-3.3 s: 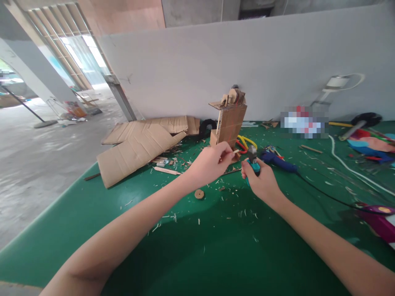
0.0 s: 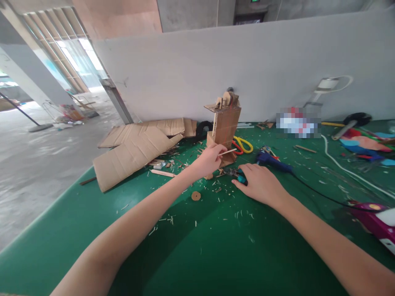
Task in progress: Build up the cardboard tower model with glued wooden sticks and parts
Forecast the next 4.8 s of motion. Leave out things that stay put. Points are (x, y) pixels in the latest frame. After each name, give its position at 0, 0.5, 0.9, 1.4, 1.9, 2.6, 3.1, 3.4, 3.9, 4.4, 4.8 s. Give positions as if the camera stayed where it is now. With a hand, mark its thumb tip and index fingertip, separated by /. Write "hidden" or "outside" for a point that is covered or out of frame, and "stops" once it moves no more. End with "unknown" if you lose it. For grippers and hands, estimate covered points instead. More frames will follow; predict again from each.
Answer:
teal-handled cutting pliers: (240, 177) (235, 174) (235, 174) (235, 174) (235, 174) (235, 174) (235, 173) (243, 163) (241, 166) (242, 167) (246, 163)
thin wooden stick: (227, 152) (228, 157) (227, 154) (229, 155) (228, 155) (228, 155) (223, 146) (224, 150) (230, 162) (237, 159) (235, 160)
left hand: (216, 157)/(226, 153) (218, 157)/(221, 152) (218, 160)/(219, 155) (218, 160)/(225, 160) (217, 161)/(226, 159) (218, 159)/(225, 157) (210, 154)/(214, 155) (214, 167)/(217, 164) (213, 171)/(218, 169) (224, 168)/(221, 173) (223, 170)/(222, 172)
right hand: (234, 180)/(240, 173) (233, 174)/(237, 168) (232, 173)/(234, 157) (233, 174)/(234, 162) (232, 174)/(232, 163) (233, 180)/(236, 167) (234, 178)/(239, 171) (239, 166)/(241, 161) (238, 169)/(238, 164) (241, 168)/(238, 166) (245, 164)/(241, 168)

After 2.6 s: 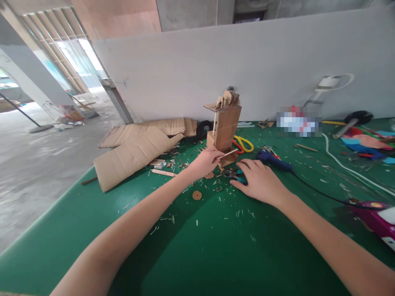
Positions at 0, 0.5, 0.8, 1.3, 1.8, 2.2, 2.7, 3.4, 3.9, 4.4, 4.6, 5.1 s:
teal-handled cutting pliers: (236, 174) (236, 172) (244, 162) (242, 165) (243, 166) (246, 162) (248, 166) (216, 174) (217, 176) (227, 168) (225, 168) (224, 171)
thin wooden stick: (228, 154) (224, 145) (225, 149) (230, 161) (238, 158) (235, 159) (236, 158) (209, 156) (210, 159) (214, 152) (213, 153) (211, 152)
left hand: (218, 159)/(226, 156) (210, 153)/(215, 154) (214, 166)/(217, 163) (214, 170)/(219, 169) (225, 168)/(222, 172) (224, 169)/(223, 171) (223, 169)/(220, 173) (206, 158)/(196, 164) (207, 160)/(196, 167) (207, 158)/(207, 155) (211, 156)/(209, 158) (207, 152)/(201, 156)
right hand: (233, 179)/(237, 166) (234, 177)/(240, 170) (239, 165)/(241, 160) (239, 168)/(238, 163) (242, 167)/(239, 165) (246, 163)/(242, 167) (236, 169)/(239, 169) (200, 173)/(206, 184) (201, 171)/(209, 184) (212, 163)/(219, 173) (211, 164)/(218, 175) (208, 169)/(216, 178)

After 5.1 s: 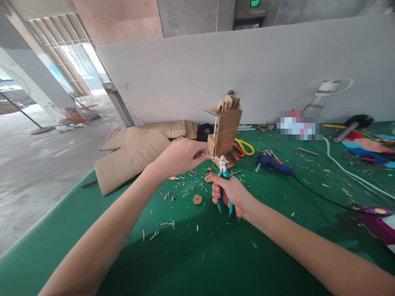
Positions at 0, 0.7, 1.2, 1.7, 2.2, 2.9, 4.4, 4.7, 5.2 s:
teal-handled cutting pliers: (225, 176) (226, 175) (216, 182) (209, 189) (212, 191) (224, 167) (227, 169) stops
thin wooden stick: (211, 156) (201, 152) (211, 160) (216, 168) (215, 164) (219, 151) (221, 159) stops
left hand: (207, 156)/(202, 160) (194, 151)/(187, 155) (204, 158)/(218, 149) (214, 171)/(219, 171) (213, 166)/(214, 165) (219, 155)/(215, 156) (222, 162)/(218, 163) stops
right hand: (208, 173)/(216, 182) (208, 174)/(216, 182) (206, 188)/(214, 191) (206, 199)/(212, 199) (216, 203)/(212, 204) (216, 171)/(220, 170) (218, 168)/(217, 171) (218, 167)/(219, 173) (218, 168)/(224, 177)

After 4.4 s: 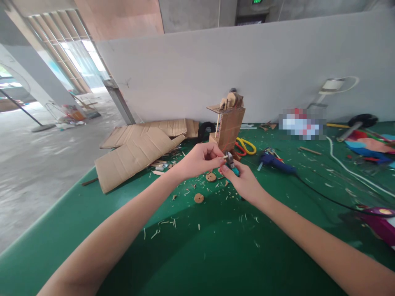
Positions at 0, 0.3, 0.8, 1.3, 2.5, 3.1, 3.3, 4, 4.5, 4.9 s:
teal-handled cutting pliers: (233, 167) (234, 167) (235, 168) (235, 168) (236, 168) (242, 185) stops
thin wooden stick: (225, 158) (226, 158) (226, 159) (226, 158) (227, 159) (209, 168) (211, 168) (214, 157) (212, 163) (214, 164)
blue hot glue gun: (273, 161) (273, 161) (273, 161) (273, 161) (273, 161) (273, 161) (273, 161) (284, 144) (257, 166) (253, 169)
left hand: (226, 160)/(222, 161) (227, 161)/(222, 162) (225, 163)/(222, 163) (224, 162)/(222, 163) (226, 162)/(224, 164) (199, 171)/(205, 174) (201, 172)/(206, 173) (215, 162)/(216, 161) (212, 167)/(213, 167) (212, 167)/(212, 168)
right hand: (221, 167)/(220, 169) (221, 166)/(222, 172) (221, 166)/(226, 176) (222, 166)/(228, 177) (224, 164)/(229, 177) (234, 188)/(235, 174) (257, 170)/(252, 157) (273, 155)/(273, 153) (244, 177)/(243, 179) (240, 179)/(244, 183)

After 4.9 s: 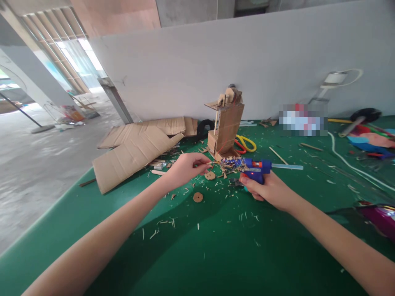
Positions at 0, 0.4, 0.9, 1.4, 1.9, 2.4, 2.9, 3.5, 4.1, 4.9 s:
thin wooden stick: (212, 163) (213, 163) (214, 164) (214, 163) (213, 161) (212, 162) (211, 162) (199, 156) (202, 165) (210, 168)
blue hot glue gun: (252, 167) (252, 168) (254, 167) (254, 167) (256, 166) (254, 168) (254, 168) (230, 170) (229, 171) (233, 171)
left hand: (210, 166)/(211, 167) (210, 166)/(210, 168) (218, 169)/(216, 170) (218, 169)/(215, 170) (217, 168)/(213, 169) (216, 168)/(212, 168) (214, 167)/(211, 169) (194, 158)/(196, 160) (201, 168)/(200, 169) (208, 170)/(209, 171)
right hand: (239, 177)/(244, 182) (238, 178)/(244, 183) (240, 176)/(244, 182) (239, 176)/(244, 181) (241, 176)/(245, 181) (240, 178)/(245, 183) (241, 176)/(244, 181) (229, 180)/(239, 185) stops

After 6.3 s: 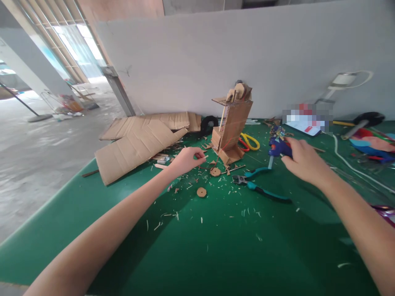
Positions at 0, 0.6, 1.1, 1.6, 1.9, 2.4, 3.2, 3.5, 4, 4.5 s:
thin wooden stick: (206, 157) (204, 159) (210, 163) (223, 167) (224, 170) (226, 171) hidden hidden (223, 167) (225, 168)
blue hot glue gun: (279, 145) (277, 155) stops
small cardboard disc: (215, 172) (215, 172) (225, 168) (232, 167) (232, 168) (230, 170) (231, 174) (230, 174) (230, 165) (233, 167)
left hand: (205, 159)/(204, 160) (203, 160)/(204, 162) (208, 164)/(211, 165) (219, 168)/(226, 168) (221, 170)/(227, 171) (217, 173)/(217, 175) (220, 175)/(223, 179) (222, 174)/(224, 177) (222, 167)/(223, 168) (226, 169)/(224, 169)
right hand: (284, 156)/(285, 140) (218, 181)/(222, 171) (226, 174)/(228, 167) (232, 175)/(230, 167) (233, 176)/(230, 169) (233, 176)/(233, 175) (231, 180)/(233, 178) (230, 180)/(234, 179) (230, 180)/(231, 158) (234, 176)/(232, 162)

